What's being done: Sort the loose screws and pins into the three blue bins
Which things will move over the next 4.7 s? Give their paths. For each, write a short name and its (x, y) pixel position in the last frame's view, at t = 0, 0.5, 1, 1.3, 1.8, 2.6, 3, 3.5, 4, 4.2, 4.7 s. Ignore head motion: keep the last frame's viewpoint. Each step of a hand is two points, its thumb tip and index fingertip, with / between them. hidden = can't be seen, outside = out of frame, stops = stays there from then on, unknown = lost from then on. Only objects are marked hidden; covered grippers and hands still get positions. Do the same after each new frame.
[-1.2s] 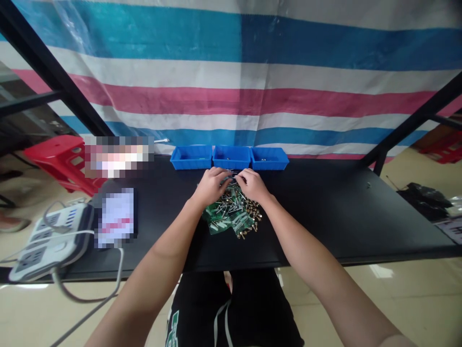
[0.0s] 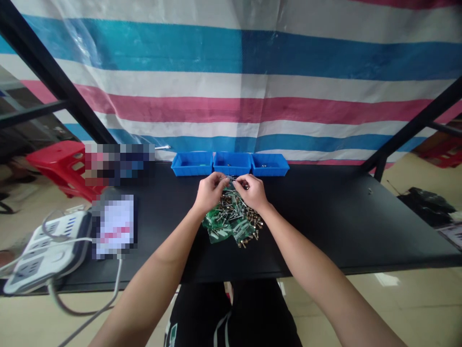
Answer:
long silver screw: (233, 181) (259, 162) (266, 167) (264, 167) hidden hidden hidden hidden hidden hidden hidden
small green and clear plastic bag: hidden (225, 185) (225, 185) (225, 185) (226, 189) (228, 183) (227, 181) (233, 180) (196, 158) (200, 158) hidden
left hand: (229, 180)/(226, 183) (219, 173)/(216, 169) (214, 173)/(214, 171) (221, 183)/(220, 176) (225, 193)/(227, 186) (223, 180)/(222, 181) (221, 175)/(223, 175) (228, 183)/(230, 180) (209, 172)/(198, 158) (211, 171)/(202, 158) (217, 161)/(207, 169)
right hand: (235, 183)/(235, 186) (259, 167)/(258, 171) (271, 163)/(273, 161) (274, 162)/(278, 159) (270, 166)/(279, 156) (238, 185)/(238, 171) (235, 192)/(233, 186) (240, 186)/(236, 178) (240, 187)/(237, 171) stops

